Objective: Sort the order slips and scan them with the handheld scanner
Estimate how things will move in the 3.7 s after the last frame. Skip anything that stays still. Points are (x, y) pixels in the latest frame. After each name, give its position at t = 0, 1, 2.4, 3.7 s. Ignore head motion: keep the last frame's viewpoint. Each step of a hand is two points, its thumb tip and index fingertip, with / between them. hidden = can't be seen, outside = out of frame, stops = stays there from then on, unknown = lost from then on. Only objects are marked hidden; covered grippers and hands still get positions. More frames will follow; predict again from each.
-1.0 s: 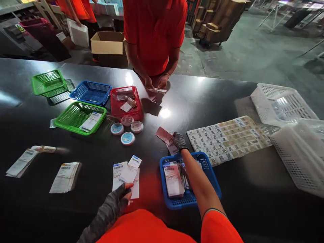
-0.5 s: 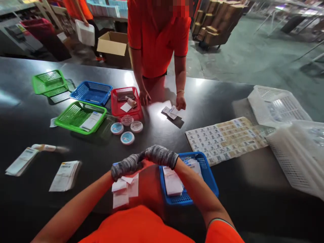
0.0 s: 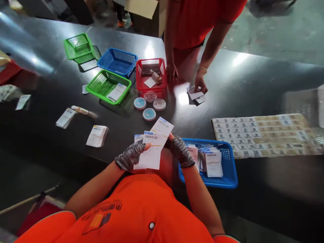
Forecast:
blue-topped order slip bundle: (152, 151) (132, 152) hidden (140, 163)
blue-topped order slip bundle: (161, 130) (152, 148) (215, 153) (237, 169)
left hand: (153, 146)/(158, 143) (132, 146)/(141, 145) unknown
right hand: (169, 133)/(163, 134) (159, 146)/(156, 145) (222, 151)/(221, 147) (253, 177)/(255, 170)

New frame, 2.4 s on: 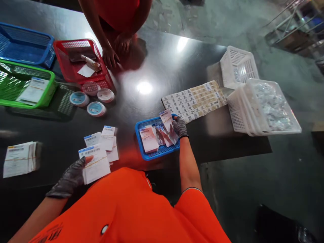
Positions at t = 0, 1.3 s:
blue-topped order slip bundle: (169, 124) (182, 130)
right hand: (172, 121)/(172, 118) (191, 131)/(192, 126)

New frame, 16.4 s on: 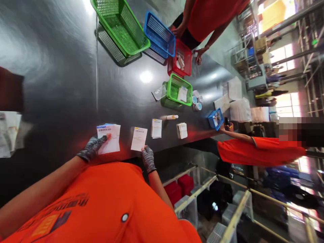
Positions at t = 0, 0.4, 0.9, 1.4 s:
blue-topped order slip bundle: (109, 139) (113, 138) (118, 140) (118, 140)
yellow-topped order slip bundle: (139, 138) (160, 129) (184, 131) (184, 131)
left hand: (112, 132)/(110, 136) (117, 134)/(99, 130) (146, 132)/(140, 129) (155, 133)/(151, 129)
right hand: (140, 147)/(140, 148) (166, 137)/(165, 138) (160, 136)/(158, 134) (154, 133)/(152, 128)

